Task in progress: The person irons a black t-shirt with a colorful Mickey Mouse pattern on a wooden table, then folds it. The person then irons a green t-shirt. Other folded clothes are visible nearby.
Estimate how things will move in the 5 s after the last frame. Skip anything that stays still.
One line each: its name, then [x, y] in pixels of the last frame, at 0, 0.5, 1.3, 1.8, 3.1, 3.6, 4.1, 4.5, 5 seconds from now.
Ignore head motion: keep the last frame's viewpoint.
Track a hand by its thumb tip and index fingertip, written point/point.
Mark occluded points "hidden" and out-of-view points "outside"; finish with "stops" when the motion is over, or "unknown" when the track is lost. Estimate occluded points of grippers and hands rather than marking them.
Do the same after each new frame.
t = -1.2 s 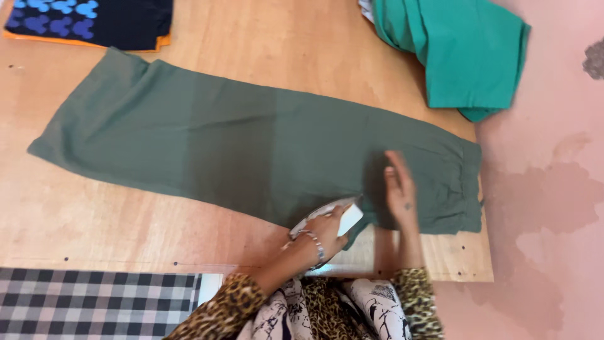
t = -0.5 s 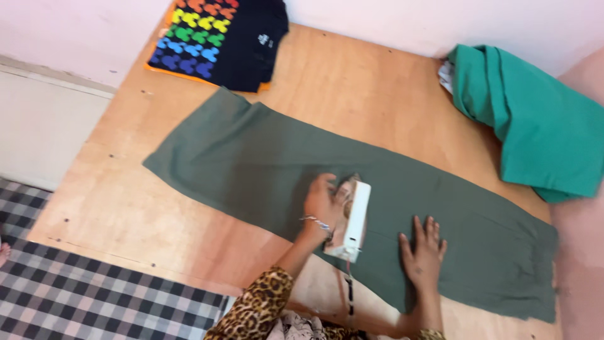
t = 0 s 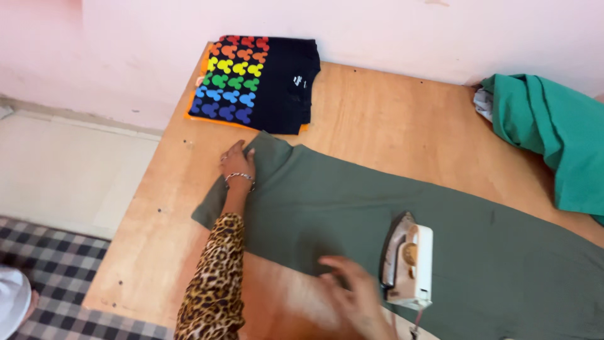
white and steel clothes iron: [408, 263] [408, 263] [409, 261] [452, 285] [354, 224] [417, 298] [404, 297] [299, 245] [351, 291]
olive green trousers: [387, 222] [392, 225] [379, 231] stops
left hand: [253, 151]/[241, 141] [240, 128]/[223, 121] [432, 262]/[413, 236] [499, 283]/[485, 260] [379, 208]/[369, 210] [441, 328]/[440, 309] [451, 302]/[428, 274] [308, 227]/[289, 223] [371, 318]/[372, 294]
right hand: [328, 278]/[327, 265] [285, 285]/[281, 277] [472, 287]/[482, 277] [561, 273]/[566, 256] [546, 266]/[563, 252] [487, 280]/[490, 261] [474, 295]/[486, 279] [467, 307]/[491, 294] [467, 313]/[489, 297]

